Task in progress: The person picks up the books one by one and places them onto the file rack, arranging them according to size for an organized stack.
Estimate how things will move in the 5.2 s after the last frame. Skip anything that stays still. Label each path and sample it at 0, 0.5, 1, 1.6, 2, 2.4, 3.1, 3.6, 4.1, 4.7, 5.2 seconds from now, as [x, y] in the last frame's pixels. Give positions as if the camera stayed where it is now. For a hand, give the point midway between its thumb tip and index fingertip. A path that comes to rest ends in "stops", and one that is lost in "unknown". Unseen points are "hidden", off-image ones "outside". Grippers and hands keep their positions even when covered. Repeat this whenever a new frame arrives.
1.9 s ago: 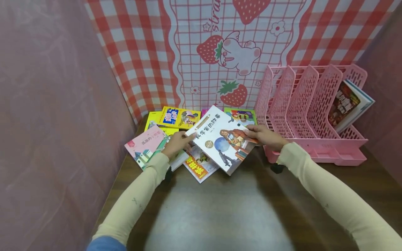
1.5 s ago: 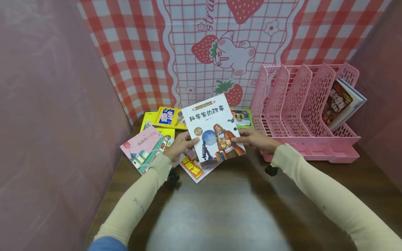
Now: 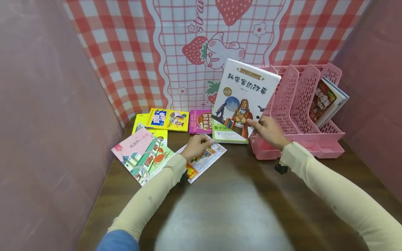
white book with scientist illustration: [244, 98] [260, 94] [270, 94] [279, 95] [297, 92] [315, 88] [326, 88] [320, 89] [294, 99] [289, 102] [289, 102]
left hand: [217, 143] [242, 144] [259, 144] [264, 140] [265, 139] [265, 138] [265, 137] [265, 139] [264, 136] [264, 137] [254, 136]
right hand: [255, 127] [266, 122] [274, 123] [285, 125] [298, 124] [308, 117] [313, 117] [313, 117] [298, 119] [291, 120] [294, 119]

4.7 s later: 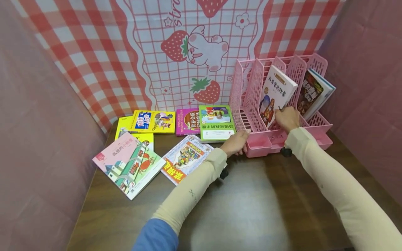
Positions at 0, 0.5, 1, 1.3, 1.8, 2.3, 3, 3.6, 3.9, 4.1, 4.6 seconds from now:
left hand: [253, 134] [243, 134] [216, 124] [208, 126] [197, 130] [179, 132] [150, 129] [143, 128] [148, 126] [149, 126] [156, 124]
right hand: [280, 115] [282, 114] [279, 113] [271, 114] [244, 117] [221, 124] [205, 144] [209, 149] [211, 151] stops

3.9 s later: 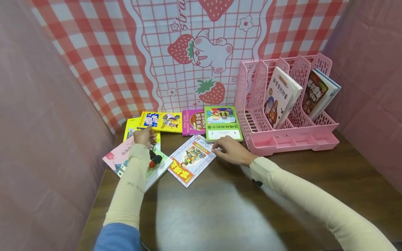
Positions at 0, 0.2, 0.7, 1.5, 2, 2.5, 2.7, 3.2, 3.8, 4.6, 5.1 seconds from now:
yellow book with blue title panel: [161, 122] [161, 121] [161, 121] [157, 110] [174, 111] [194, 124] [197, 126] [203, 122] [221, 107] [254, 92] [276, 87]
left hand: [155, 126] [156, 126] [163, 124] [159, 115] [168, 120] [184, 130] [187, 132] [192, 136] [198, 139] [227, 142] [247, 139]
right hand: [217, 150] [217, 149] [218, 150] [223, 142] [226, 133] [214, 139] [215, 142] [219, 138] [233, 126] [260, 114] [276, 110]

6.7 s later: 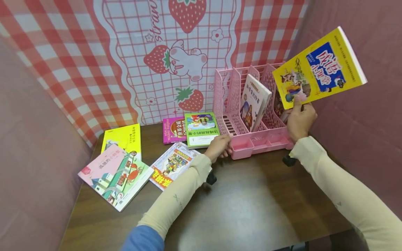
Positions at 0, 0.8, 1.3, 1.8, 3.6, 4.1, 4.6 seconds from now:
yellow book with blue title panel: [317, 70] [304, 84] [295, 94] hidden [284, 96] [283, 95] [282, 94]
right hand: [298, 97] [301, 106] [298, 114] unknown

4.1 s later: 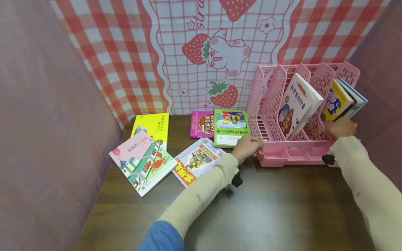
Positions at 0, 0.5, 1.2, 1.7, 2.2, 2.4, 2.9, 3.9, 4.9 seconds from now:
pink book with crab and houses: [143, 162] [143, 162] [143, 162] [143, 162] [143, 162] [143, 162] [143, 162] [142, 162] [145, 154]
left hand: [268, 145] [265, 144] [232, 138] [206, 137] [186, 137] [179, 140] [150, 146] [133, 169] [141, 152]

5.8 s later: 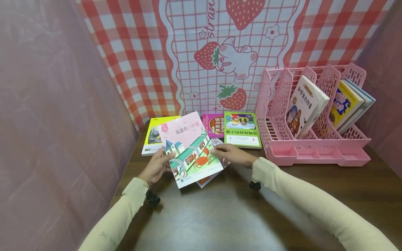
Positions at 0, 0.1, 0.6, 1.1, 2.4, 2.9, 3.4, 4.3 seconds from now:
pink book with crab and houses: [190, 149] [192, 149] [204, 146] [220, 124] [275, 100] [299, 95] [322, 91] [335, 92]
left hand: [180, 150] [182, 149] [193, 146] [196, 141] [238, 147] [254, 150] [269, 151] [277, 146]
right hand: [215, 153] [214, 152] [222, 156] [236, 141] [276, 121] [296, 120] [315, 117] [331, 119]

